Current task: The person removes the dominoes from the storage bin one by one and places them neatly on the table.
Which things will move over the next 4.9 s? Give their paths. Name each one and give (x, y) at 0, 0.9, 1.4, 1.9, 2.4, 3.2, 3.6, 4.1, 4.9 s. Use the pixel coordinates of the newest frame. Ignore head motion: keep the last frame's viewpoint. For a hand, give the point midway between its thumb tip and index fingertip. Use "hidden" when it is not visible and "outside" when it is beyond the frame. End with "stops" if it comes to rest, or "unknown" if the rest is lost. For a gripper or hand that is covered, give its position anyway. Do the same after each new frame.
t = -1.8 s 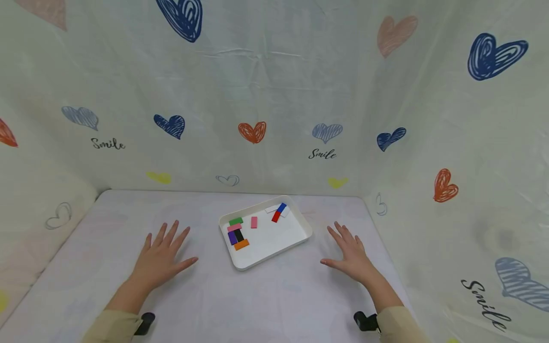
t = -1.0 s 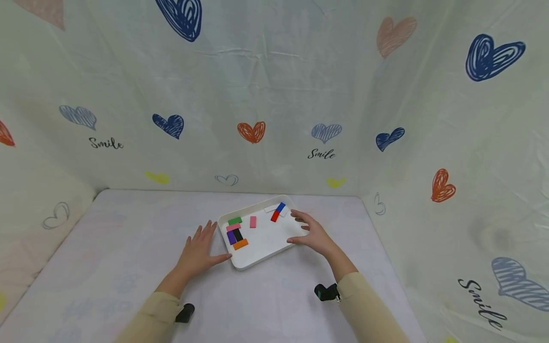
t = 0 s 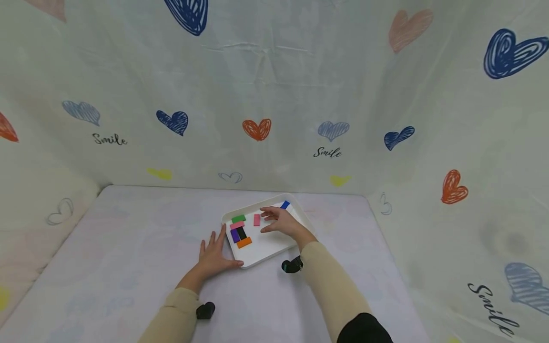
pink domino: (256, 220) (256, 220) (257, 219) (257, 219) (261, 217) (281, 223) (297, 234) (308, 247) (310, 252)
right hand: (257, 221) (255, 222) (254, 222) (254, 223) (258, 219) (280, 226) (296, 236) (308, 250) (308, 256)

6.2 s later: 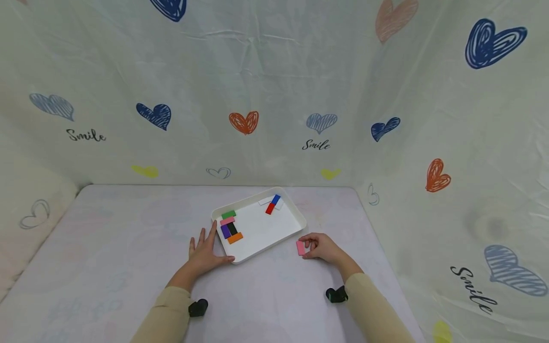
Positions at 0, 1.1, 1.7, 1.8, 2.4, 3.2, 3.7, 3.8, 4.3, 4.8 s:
right hand: (299, 251) (296, 234) (274, 217) (271, 216) (267, 213) stops

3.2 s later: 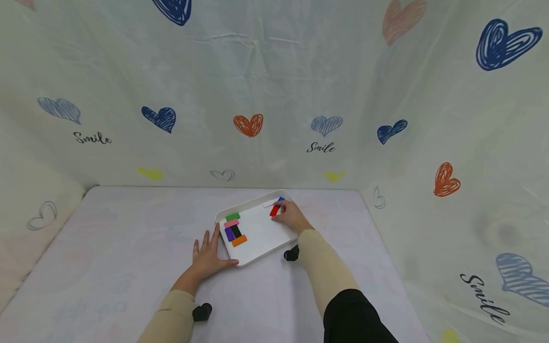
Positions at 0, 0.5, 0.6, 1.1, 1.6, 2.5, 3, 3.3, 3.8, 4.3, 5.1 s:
red domino: (274, 211) (275, 211) (275, 211) (274, 214) (273, 212) (294, 222) (310, 237) (315, 244) (317, 249) stops
right hand: (270, 213) (270, 214) (270, 215) (269, 216) (268, 213) (289, 224) (306, 239) (311, 246) (313, 253) stops

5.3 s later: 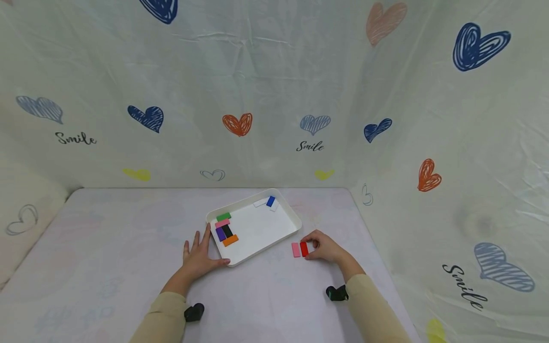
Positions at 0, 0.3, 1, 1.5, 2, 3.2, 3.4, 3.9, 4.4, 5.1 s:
orange domino: (231, 240) (231, 240) (231, 240) (231, 240) (231, 240) (231, 240) (231, 240) (230, 241) (232, 239) (241, 232)
right hand: (301, 252) (301, 251) (301, 241) (284, 218) (260, 215) (226, 242) (225, 244) (224, 244) (227, 242) (236, 234)

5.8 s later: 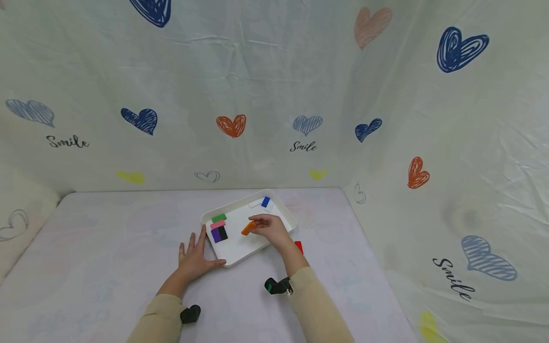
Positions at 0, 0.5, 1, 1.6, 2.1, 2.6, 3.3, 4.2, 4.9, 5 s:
orange domino: (249, 228) (269, 224) (284, 229) (303, 235) (309, 243) (307, 247) stops
right hand: (246, 226) (267, 221) (280, 229) (299, 238) (304, 244) (302, 248) stops

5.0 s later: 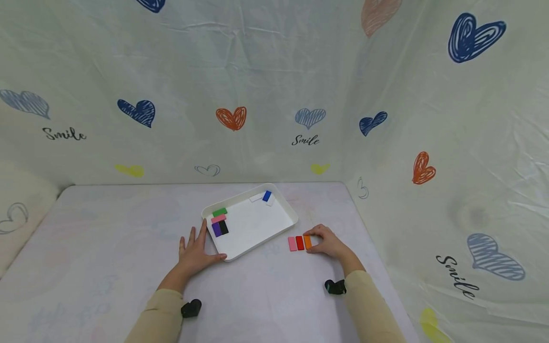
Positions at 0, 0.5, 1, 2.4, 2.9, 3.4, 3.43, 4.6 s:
right hand: (303, 244) (303, 229) (280, 211) (253, 198) (251, 200) (252, 200) (252, 200) (248, 200)

